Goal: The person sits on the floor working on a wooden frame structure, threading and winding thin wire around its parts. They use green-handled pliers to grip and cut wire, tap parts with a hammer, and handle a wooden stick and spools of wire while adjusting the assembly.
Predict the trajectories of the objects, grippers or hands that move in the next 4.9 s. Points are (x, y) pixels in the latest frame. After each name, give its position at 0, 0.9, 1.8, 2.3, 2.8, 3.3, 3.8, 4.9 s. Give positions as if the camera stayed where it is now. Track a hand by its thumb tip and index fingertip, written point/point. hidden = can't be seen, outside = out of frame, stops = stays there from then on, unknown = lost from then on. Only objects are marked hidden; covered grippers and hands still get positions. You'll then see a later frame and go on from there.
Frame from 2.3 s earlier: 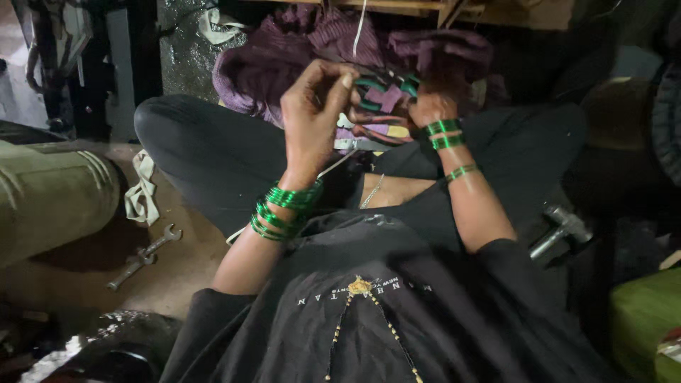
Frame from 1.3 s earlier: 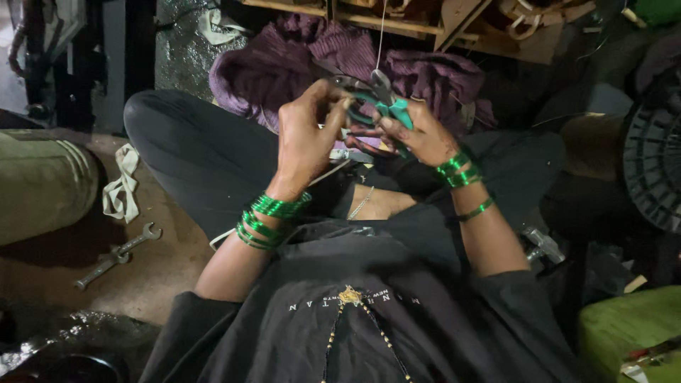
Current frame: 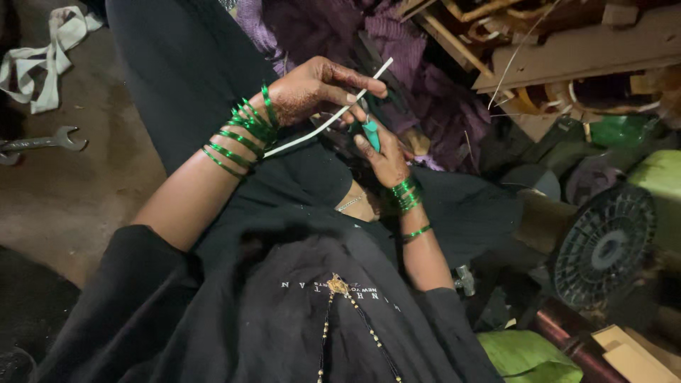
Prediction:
light green-handled wire cutters: (370, 130) (365, 137) (391, 155) stops
long white insulating sleeve: (325, 124) (330, 135) (237, 153) stops
short white sleeve piece: hidden (388, 92) (452, 126) (466, 124) (466, 125) (495, 82) (507, 71) (548, 4)
thin lead wire: (516, 55) (516, 55) (516, 55) (529, 60) (522, 71) (539, 60) (544, 44) (576, 59)
left hand: (356, 105)/(381, 92) (351, 121)/(373, 113) (422, 83)/(421, 78) (491, 12)/(489, 15) (491, 15)/(490, 24) (483, 25)/(489, 17) (473, 29)/(483, 23) (510, 42)/(503, 62)
right hand: (357, 137)/(362, 114) (348, 147)/(345, 133) (447, 123)/(442, 116) (444, 116)/(456, 102) (442, 118)/(450, 102) (482, 57)/(507, 51) (500, 46)/(512, 47) (503, 72)/(495, 80)

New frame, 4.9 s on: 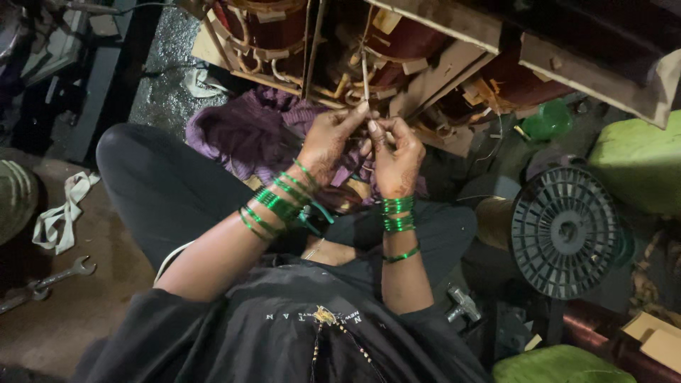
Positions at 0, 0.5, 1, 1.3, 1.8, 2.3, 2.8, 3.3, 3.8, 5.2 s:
thin lead wire: (368, 110) (358, 98) (352, 79) (348, 68) (341, 46) (350, 47) (361, 55) (360, 50) (366, 53) (367, 49)
left hand: (365, 103)/(374, 115) (360, 105)/(360, 103) (333, 67)/(335, 50) (337, 69)/(335, 44) (342, 87)/(335, 64) (359, 97)/(351, 80) (361, 86)/(356, 75) (355, 86)/(355, 48) (362, 88)/(354, 58) (369, 63)/(358, 57)
right hand: (370, 123)/(370, 130) (389, 105)/(387, 91) (384, 81)/(389, 58) (386, 82)/(391, 60) (374, 68)/(375, 54) (377, 73)/(378, 57) (380, 72)/(381, 58) (381, 66)/(387, 47) (391, 70)/(410, 57) (390, 55)/(401, 44)

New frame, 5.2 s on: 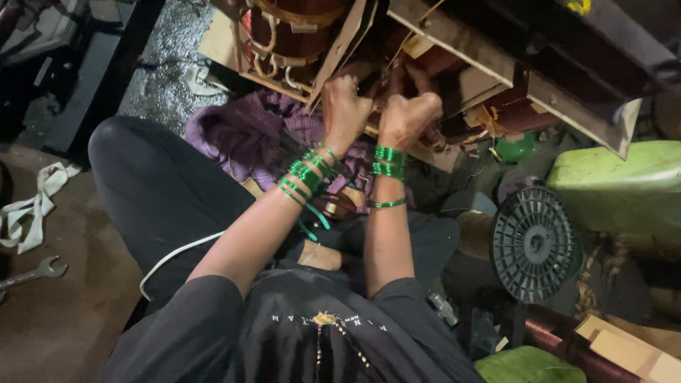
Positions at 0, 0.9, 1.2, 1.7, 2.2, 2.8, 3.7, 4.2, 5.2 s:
left hand: (380, 82)/(369, 75) (364, 81)/(362, 71) (376, 83)/(375, 65) (360, 92)/(359, 70) (371, 85)/(370, 66) (365, 83)/(362, 64) (377, 81)/(370, 64) (359, 80)/(359, 65) (362, 82)/(366, 58)
right hand: (399, 77)/(410, 68) (396, 78)/(403, 75) (399, 67)/(409, 72) (388, 81)/(396, 74) (401, 80)/(411, 76) (378, 85)/(385, 91) (397, 77)/(400, 72) (391, 79)/(398, 69) (394, 76)/(399, 67)

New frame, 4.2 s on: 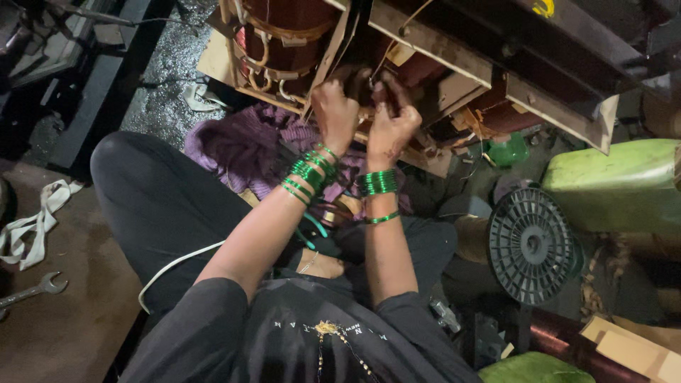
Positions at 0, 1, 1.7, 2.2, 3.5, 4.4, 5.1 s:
right hand: (380, 88)/(386, 79) (381, 85)/(386, 76) (384, 73)/(385, 74) (378, 90)/(396, 85) (381, 81)/(396, 74) (383, 86)/(392, 74) (376, 88)/(382, 86)

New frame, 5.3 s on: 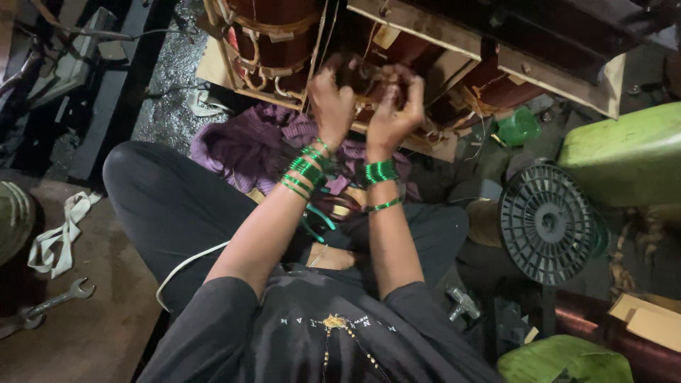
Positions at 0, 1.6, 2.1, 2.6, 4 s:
dark green-handled pliers: hidden (317, 180) (322, 188) (327, 194) (334, 125)
right hand: (391, 76)/(394, 63) (356, 197)/(353, 190) (297, 186)/(304, 168) (316, 180)/(316, 185) (352, 105)/(326, 97)

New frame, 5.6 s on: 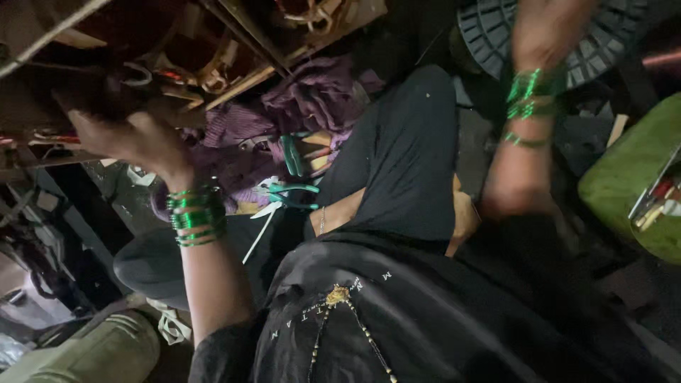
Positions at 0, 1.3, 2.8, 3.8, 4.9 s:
long tan stick: hidden hidden (204, 233) (222, 185) (230, 145)
left hand: (126, 116)/(72, 108) (336, 191)/(333, 178) (196, 253)/(192, 235) (207, 215)/(203, 196) (213, 175)/(210, 171)

